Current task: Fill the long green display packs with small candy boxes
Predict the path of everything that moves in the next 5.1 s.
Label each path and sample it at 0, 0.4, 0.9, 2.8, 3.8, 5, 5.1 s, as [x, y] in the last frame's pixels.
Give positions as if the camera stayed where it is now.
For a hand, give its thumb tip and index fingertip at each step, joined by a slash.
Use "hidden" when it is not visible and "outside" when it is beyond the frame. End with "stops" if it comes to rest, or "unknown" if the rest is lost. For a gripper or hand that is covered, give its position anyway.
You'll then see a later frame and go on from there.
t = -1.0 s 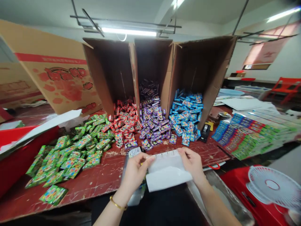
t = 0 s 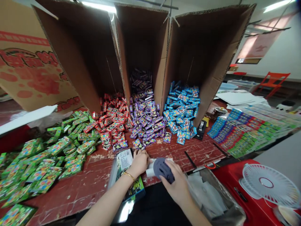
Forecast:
folded white label sheet: [153, 168] [155, 168] [158, 168] [158, 173] stops
left hand: [152, 160]/[148, 161] [153, 163]/[148, 160] [151, 163]/[147, 158] outside/[87, 220] outside/[103, 211] outside/[105, 217] [109, 224]/[104, 217]
right hand: [167, 174]/[168, 160] [163, 175]/[163, 166] [167, 156]/[169, 157] unknown

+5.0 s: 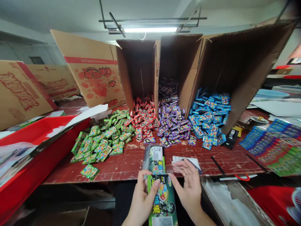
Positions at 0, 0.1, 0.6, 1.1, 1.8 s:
left hand: [159, 180]/[152, 175] [157, 179]/[151, 176] [155, 178]/[156, 175] [158, 173]/[160, 173] [164, 176]/[161, 174]
right hand: [171, 174]/[181, 158] [170, 176]/[179, 163] [164, 175]/[170, 157] [169, 169]/[169, 157] [171, 169]/[171, 161]

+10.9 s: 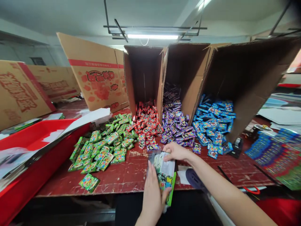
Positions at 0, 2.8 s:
long green display pack: [163, 171] [167, 156]
left hand: [166, 184]/[154, 165] [221, 170]/[203, 145]

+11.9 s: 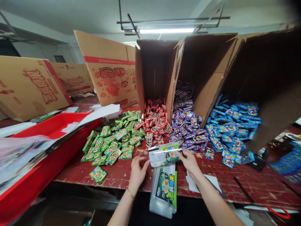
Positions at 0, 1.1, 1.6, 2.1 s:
long green display pack: [166, 154] [186, 206] hidden hidden
right hand: [176, 151]/[178, 157] [191, 194]/[188, 201] unknown

